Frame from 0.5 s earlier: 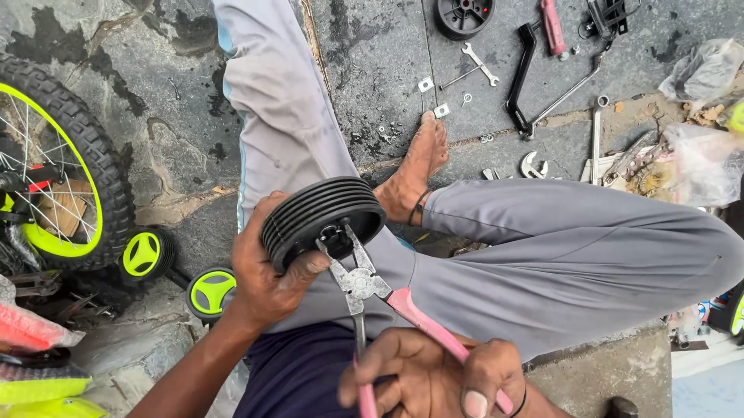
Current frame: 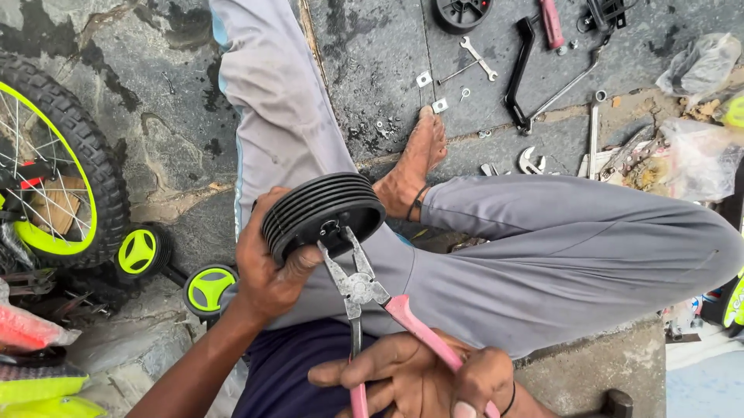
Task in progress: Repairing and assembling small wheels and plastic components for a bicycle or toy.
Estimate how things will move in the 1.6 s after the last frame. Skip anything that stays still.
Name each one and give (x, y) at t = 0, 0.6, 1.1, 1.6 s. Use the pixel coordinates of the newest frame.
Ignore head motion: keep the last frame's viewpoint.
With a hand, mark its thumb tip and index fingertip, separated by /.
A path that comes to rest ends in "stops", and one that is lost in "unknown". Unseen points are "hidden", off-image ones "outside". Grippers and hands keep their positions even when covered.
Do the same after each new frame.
black plastic training wheel: (323, 217) (329, 221) (329, 223) (299, 202)
pink-handled pliers: (374, 316) (380, 313) (377, 315) (368, 299)
left hand: (325, 261)/(307, 203) (337, 266)/(317, 209) (335, 264)/(312, 207) (292, 230)/(273, 186)
right hand: (479, 411)/(351, 380) (453, 405)/(392, 372) (455, 407)/(386, 376) (428, 380)/(377, 335)

